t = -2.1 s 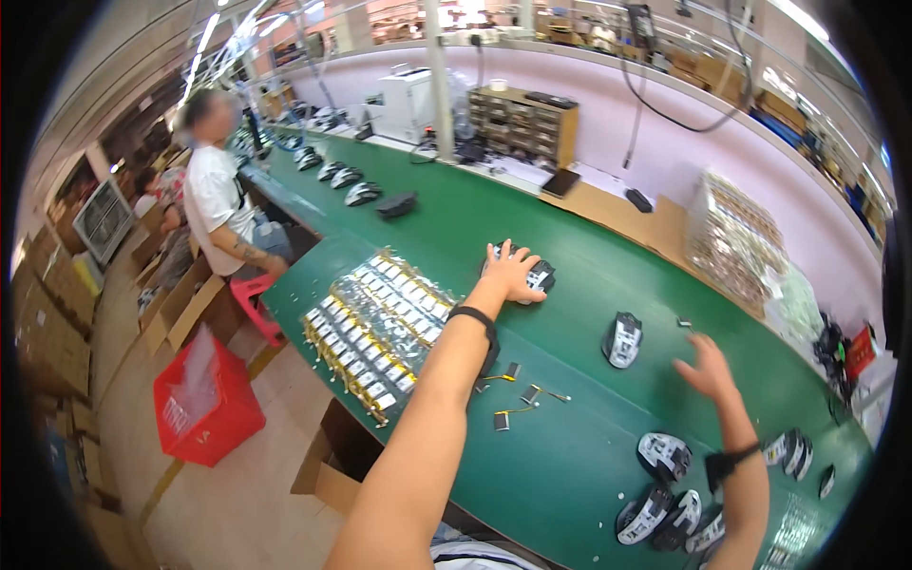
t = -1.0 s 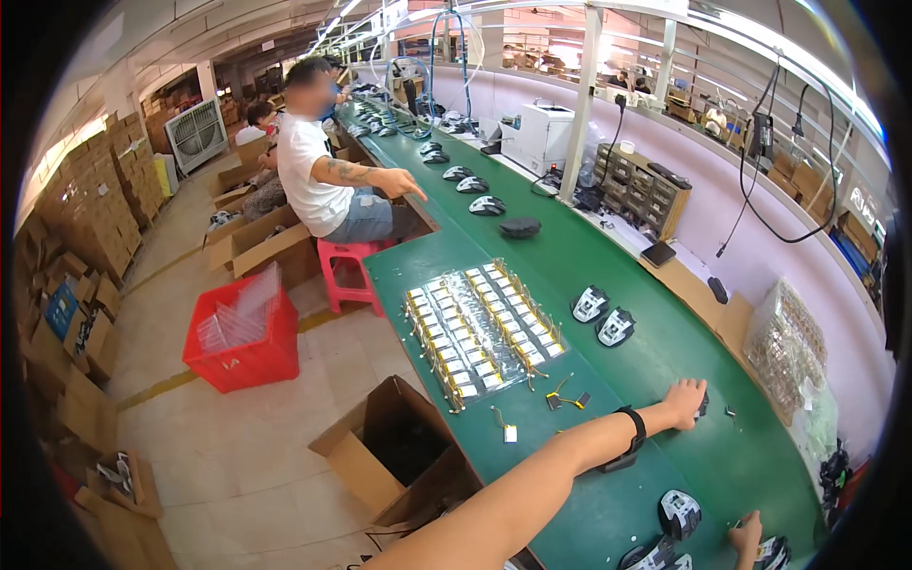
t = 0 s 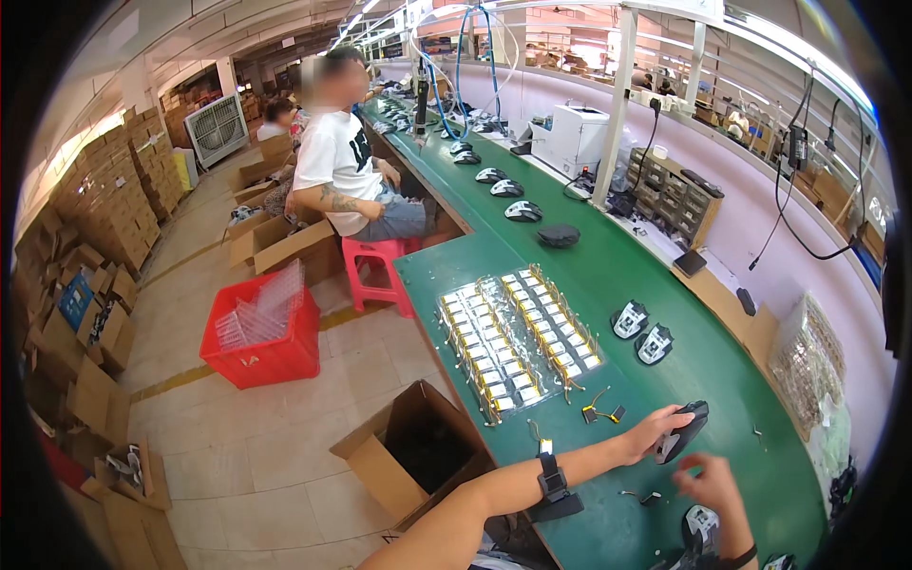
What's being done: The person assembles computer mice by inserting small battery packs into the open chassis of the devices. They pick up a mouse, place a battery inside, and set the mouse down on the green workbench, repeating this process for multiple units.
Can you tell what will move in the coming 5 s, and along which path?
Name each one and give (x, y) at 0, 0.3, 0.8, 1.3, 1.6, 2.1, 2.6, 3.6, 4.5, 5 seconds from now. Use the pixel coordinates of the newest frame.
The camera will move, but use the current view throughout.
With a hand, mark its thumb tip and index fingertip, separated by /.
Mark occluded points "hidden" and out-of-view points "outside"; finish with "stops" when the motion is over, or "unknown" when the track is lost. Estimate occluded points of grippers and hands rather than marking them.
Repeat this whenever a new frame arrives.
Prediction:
black and silver mouse: (683, 430) (681, 436) (682, 442) (679, 441) (676, 440) (670, 439) (670, 426) (673, 460) (670, 475) (665, 477)
silver battery pack with wires: (757, 432) (757, 432) hidden hidden hidden hidden (730, 475) (673, 507) (684, 517) (683, 517)
left hand: (689, 415)/(693, 416) (691, 418)/(695, 421) (690, 427)/(694, 429) (687, 424)/(691, 428) (683, 423)/(687, 426) (678, 422)/(680, 425) (666, 412)/(676, 414) (679, 471)/(702, 446) (679, 500)/(706, 457) (673, 505)/(703, 457)
right hand: (685, 477)/(692, 464) (761, 448)/(780, 443) (744, 442)/(748, 420) (739, 452)/(735, 448) (737, 449)/(737, 449) (731, 453)/(734, 453) (732, 450)/(726, 452) (670, 502)/(668, 504) (667, 502)/(665, 512) (664, 501)/(663, 511)

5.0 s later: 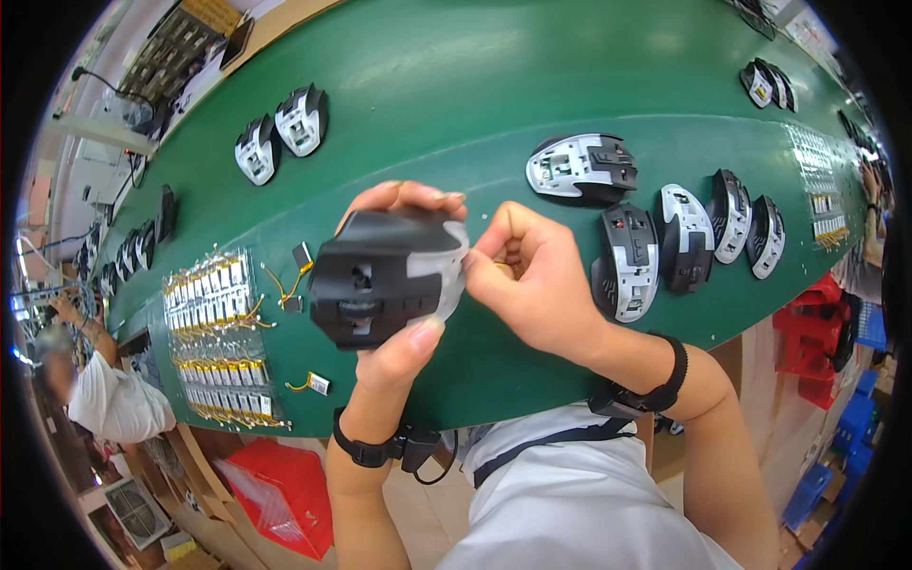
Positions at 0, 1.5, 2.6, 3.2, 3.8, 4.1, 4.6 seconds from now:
black and silver mouse: (389, 275) (354, 232) (377, 238) (375, 239) (376, 244) (386, 243) (392, 244)
silver battery pack with wires: (504, 265) (499, 196) (442, 242) (424, 261) (423, 272) (436, 272) (441, 267)
left hand: (431, 330)/(389, 176) (334, 241)/(375, 161) (332, 215)/(400, 175) (328, 209)/(402, 175) (337, 200)/(411, 181) (356, 201)/(425, 187) (364, 206)/(439, 187)
right hand: (461, 258)/(483, 264) (486, 214)/(482, 176) (452, 269)/(438, 219) (454, 275)/(434, 252) (457, 282)/(433, 272) (452, 286)/(449, 257) (451, 268)/(472, 251)

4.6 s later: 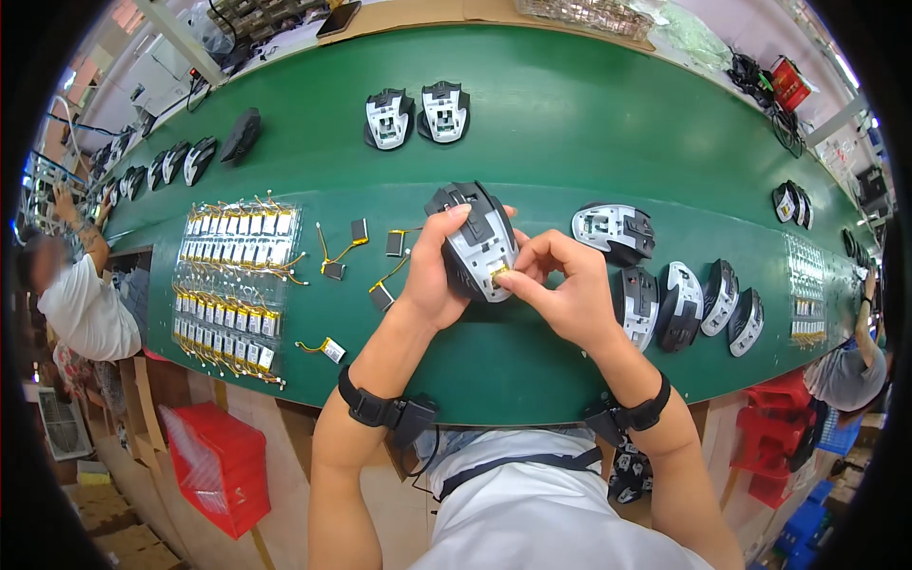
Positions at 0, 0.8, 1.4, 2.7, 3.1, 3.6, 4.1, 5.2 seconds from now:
black and silver mouse: (476, 241) (467, 235) (456, 228) (574, 126) stops
black and silver mouse: (443, 111) (443, 111) (443, 111) (443, 111) (469, 110) (450, 108) (455, 206) (478, 255)
silver battery pack with wires: (497, 275) (500, 255) (486, 251) (574, 140) stops
silver battery pack with wires: hidden hidden hidden hidden hidden (515, 292) (542, 300) (541, 298)
left hand: (456, 205)/(512, 214) (422, 207)/(482, 194) (405, 203)/(467, 189) (538, 100)/(495, 73) (520, 118)/(470, 81) (532, 126)/(471, 83) (439, 197)/(460, 187) (514, 296)/(495, 192)
right hand: (504, 279)/(523, 271) (508, 274)/(516, 259) (527, 283)/(506, 256) (502, 297)/(507, 283) (499, 288)/(505, 277) (505, 270)/(505, 272) (520, 260)/(518, 263) (517, 265)/(529, 270)

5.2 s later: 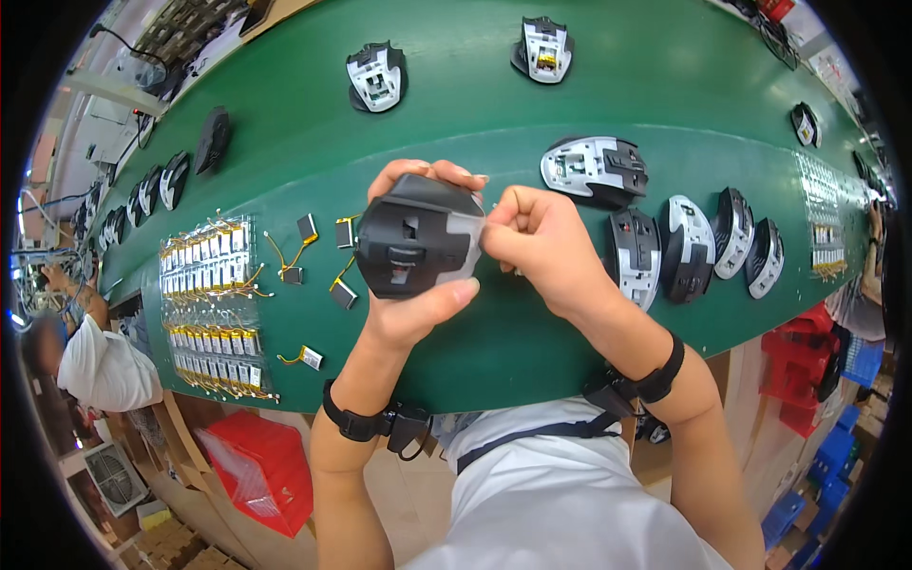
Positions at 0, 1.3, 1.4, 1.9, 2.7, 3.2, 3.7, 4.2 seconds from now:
black and silver mouse: (419, 237) (389, 210) (396, 218) (405, 221) (399, 219) (405, 221) (407, 215) (411, 210)
silver battery pack with wires: (513, 266) (519, 232) (517, 240) (512, 250) (505, 265) (513, 237) (519, 210) (527, 178)
left hand: (465, 282)/(423, 157) (402, 252)/(386, 138) (418, 260)/(396, 145) (442, 265)/(406, 148) (419, 262)/(397, 147) (425, 272)/(423, 151) (441, 260)/(434, 153) (408, 207)/(427, 154)
right hand: (477, 233)/(493, 235) (471, 227)/(478, 231) (472, 229)/(483, 233) (471, 226)/(479, 235) (466, 221)/(469, 224) (468, 236)/(480, 242) (485, 230)/(495, 235) (525, 179)/(507, 155)

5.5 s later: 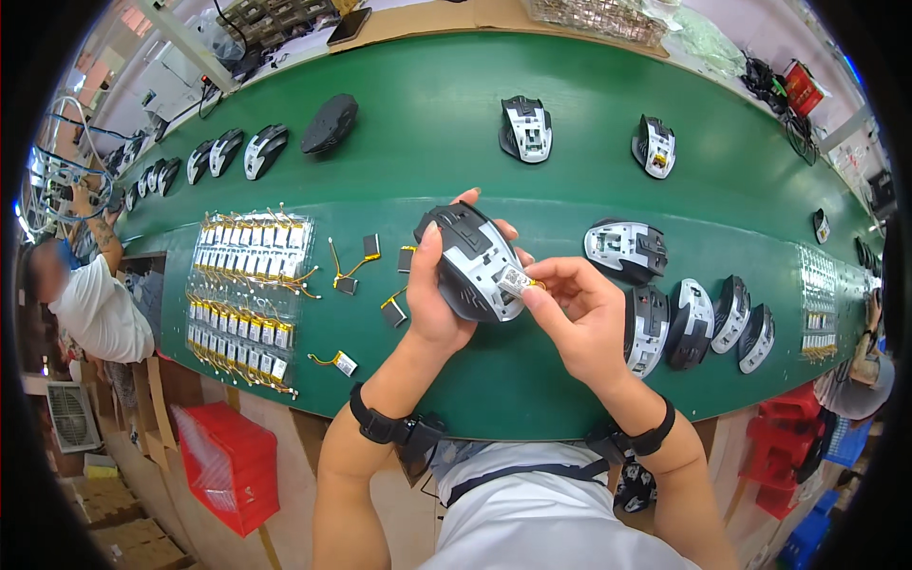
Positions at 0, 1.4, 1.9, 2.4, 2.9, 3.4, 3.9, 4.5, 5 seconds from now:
black and silver mouse: (472, 261) (468, 261) (468, 262) (469, 256) (492, 258) (487, 252) (501, 188) (524, 136) (524, 136)
black and silver mouse: (524, 128) (524, 128) (524, 128) (524, 128) (524, 128) (524, 128) (524, 128) (524, 128) (573, 142)
silver battery pack with wires: (514, 282) (496, 295) (493, 292) (499, 283) (521, 276) (515, 265) (526, 198) (532, 172) (536, 149)
left hand: (423, 226)/(483, 196) (414, 225)/(488, 206) (424, 217)/(491, 211) (424, 215)/(487, 205) (458, 223)/(493, 211) (446, 214)/(488, 211) (467, 137)/(511, 161) (544, 102)/(524, 76) (611, 155)/(586, 115)
right hand: (528, 295)/(530, 276) (508, 312)/(522, 295) (508, 316)/(518, 299) (525, 294)/(529, 285) (532, 292)/(538, 286) (536, 309)/(524, 285) (551, 287)/(552, 246) (474, 371)/(448, 326) (375, 360)/(352, 301)

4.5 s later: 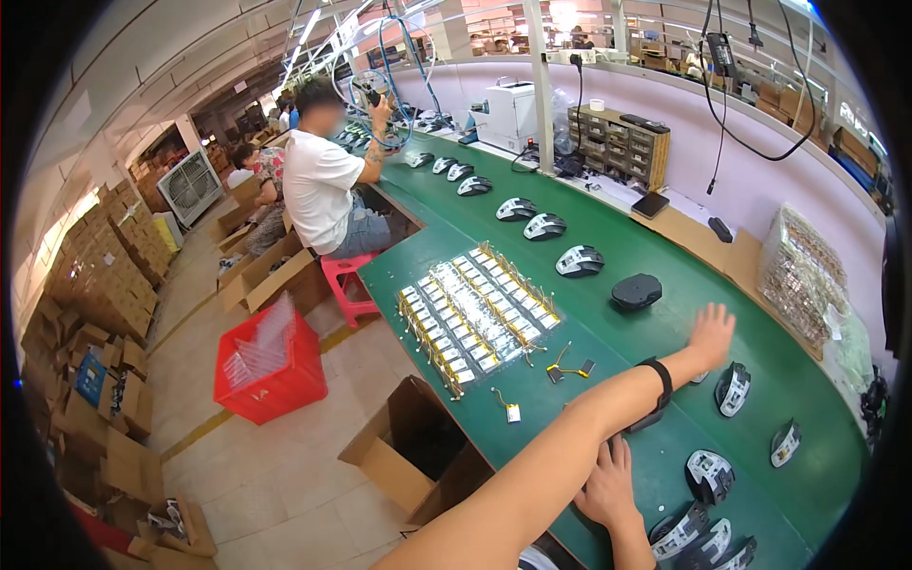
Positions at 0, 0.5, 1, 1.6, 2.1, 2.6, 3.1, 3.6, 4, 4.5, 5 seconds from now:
black and silver mouse: (732, 388) (724, 387) (723, 418) (566, 504) (544, 491) (633, 365) (657, 389) (657, 390) (663, 395) (660, 409) (660, 417)
left hand: (723, 349)/(723, 323) (738, 410)/(741, 373) (725, 437)/(753, 385) (602, 500)/(664, 456) (568, 485)/(630, 459) (623, 349)/(633, 344) (641, 385)/(642, 378) (644, 386)/(648, 383) (644, 397)/(661, 384) (638, 375)/(661, 384) (639, 380)/(662, 391)
right hand: (564, 483)/(578, 444) (517, 427)/(540, 383) (552, 417)/(574, 375) (524, 430)/(539, 386) (525, 417)/(527, 390) (648, 441)/(651, 426) (647, 450)/(657, 437) (647, 450)/(647, 443) (645, 450)/(645, 451) (646, 451)/(651, 452) (636, 458)/(644, 457)

